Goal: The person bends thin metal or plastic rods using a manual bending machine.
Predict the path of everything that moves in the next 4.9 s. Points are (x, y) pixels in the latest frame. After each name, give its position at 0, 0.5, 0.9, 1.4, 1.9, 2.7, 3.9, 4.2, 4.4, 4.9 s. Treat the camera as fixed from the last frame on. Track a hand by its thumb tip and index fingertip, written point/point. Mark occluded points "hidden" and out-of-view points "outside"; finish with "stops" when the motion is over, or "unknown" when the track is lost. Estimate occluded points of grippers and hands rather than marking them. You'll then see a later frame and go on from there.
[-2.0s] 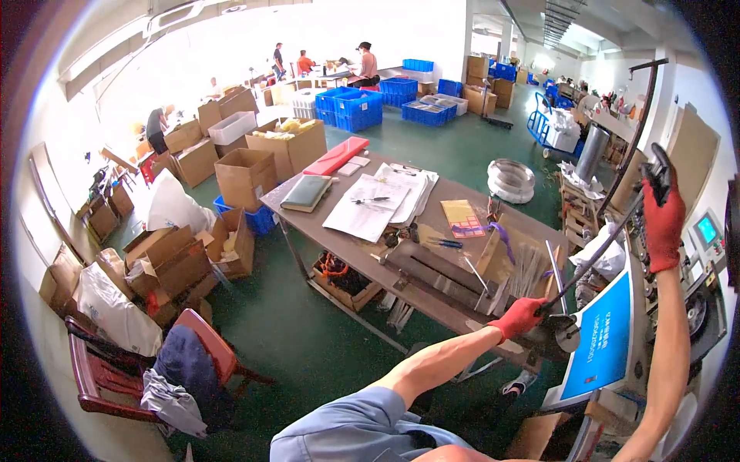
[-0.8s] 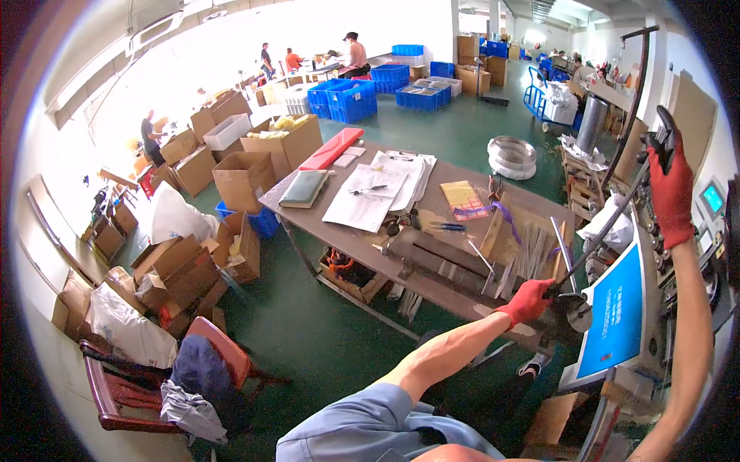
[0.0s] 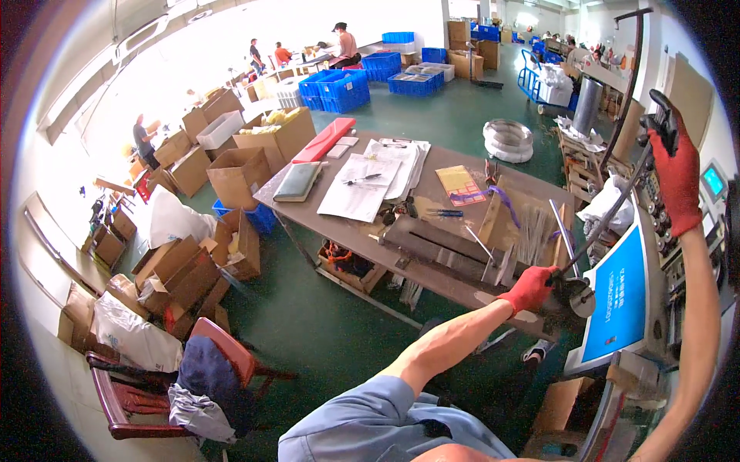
bundle of thin metal rods: (604, 222) (602, 219) (614, 201) (585, 218) (558, 264) (572, 293) (571, 295) (577, 296) stops
left hand: (552, 286)/(558, 272) (549, 282)/(555, 270) (579, 270)/(580, 260) (526, 237)/(532, 229) (492, 272)/(497, 263) (531, 284)/(530, 281) (536, 287)/(538, 284) (549, 289)/(549, 285) stops
right hand: (654, 126)/(661, 103) (655, 122)/(666, 97) (646, 196)/(643, 161) (644, 215)/(636, 197) (610, 263)/(609, 259) (605, 309)/(604, 306) (597, 308)/(596, 301) (597, 307)/(596, 302) (597, 307)/(596, 302) (596, 316)/(599, 302)

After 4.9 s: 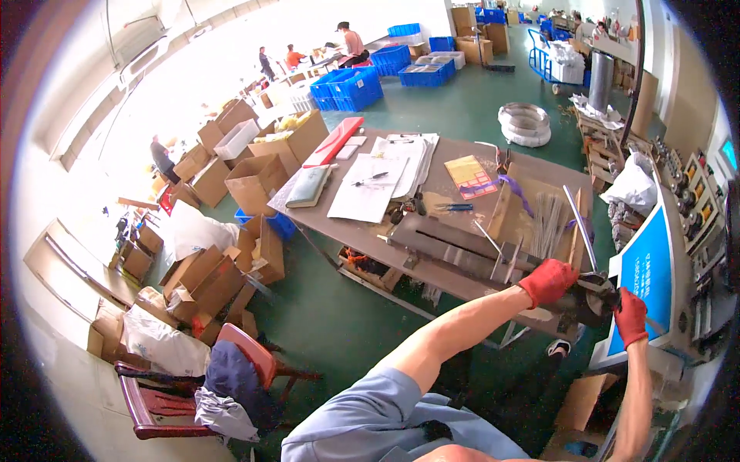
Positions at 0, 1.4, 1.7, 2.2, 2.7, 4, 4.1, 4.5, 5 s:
bundle of thin metal rods: (599, 291) (592, 287) (597, 291) (603, 289) (601, 287) (596, 283) (595, 282) (531, 211) (533, 226)
steel bending machine lever: (580, 225) (580, 225) (623, 247) (630, 327) (579, 326) (581, 334) (588, 334) (624, 331) (629, 326)
left hand: (566, 283)/(569, 278) (558, 289)/(565, 277) (559, 288)/(563, 276) (563, 284)/(563, 274) (568, 285)/(567, 276) (559, 296)/(566, 285) (562, 294)/(570, 282) (519, 183)/(537, 185) (523, 219)/(537, 222)
right hand: (619, 308)/(621, 293) (609, 303)/(590, 248) (626, 310)/(611, 254) (617, 372)/(634, 344) (557, 346)/(546, 345) (562, 352)/(560, 345) (568, 360)/(568, 353) (611, 368)/(625, 354) (615, 367)/(628, 348)

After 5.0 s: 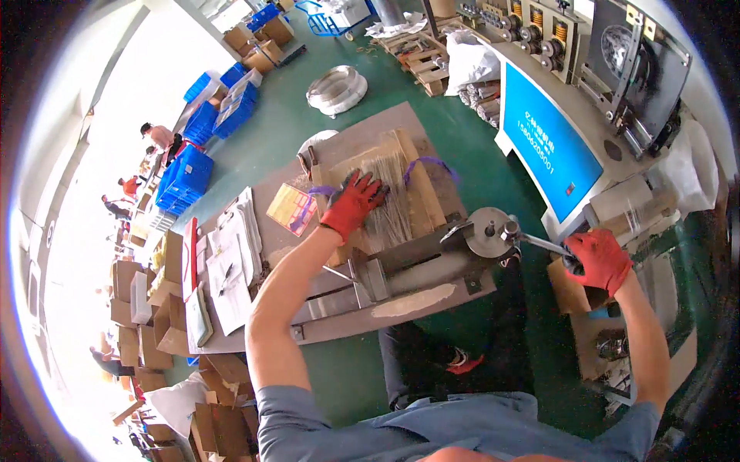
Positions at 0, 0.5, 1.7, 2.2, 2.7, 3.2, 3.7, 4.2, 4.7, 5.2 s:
steel bending machine lever: (547, 245) (545, 246) (550, 185) (488, 155) (527, 151) (426, 162) (443, 161) (406, 164) (428, 155) (424, 163)
left hand: (368, 204)/(382, 195) (326, 196)/(323, 177) (388, 188)/(372, 161) (506, 215)/(502, 178) (541, 211)/(545, 190) (475, 207)/(472, 194) (503, 210)/(499, 201) (475, 209)/(475, 203) (499, 203)/(500, 196) (523, 213)/(514, 177)
right hand: (568, 271)/(569, 243) (569, 269)/(570, 246) (544, 306)/(553, 293) (535, 369)/(543, 358) (560, 255)/(561, 250) (525, 312)/(530, 310) (531, 375)/(537, 370) (526, 337)/(529, 338) (541, 354)/(546, 351) (582, 299)/(568, 292)

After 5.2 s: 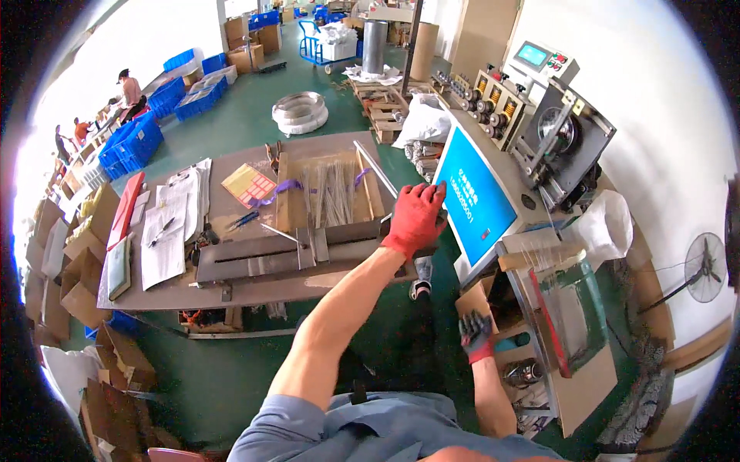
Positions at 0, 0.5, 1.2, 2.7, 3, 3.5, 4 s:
left hand: (447, 218)/(445, 188) (332, 238)/(344, 245) (266, 184)/(276, 186) (313, 217)/(332, 213) (314, 217)/(331, 214) (293, 270)/(288, 248) (326, 244)/(312, 223)
right hand: (491, 318)/(477, 313) (364, 292)/(358, 268) (376, 309)/(375, 291) (315, 204)/(315, 216) (331, 191)/(331, 203) (311, 196)/(329, 197) (441, 340)/(445, 332)

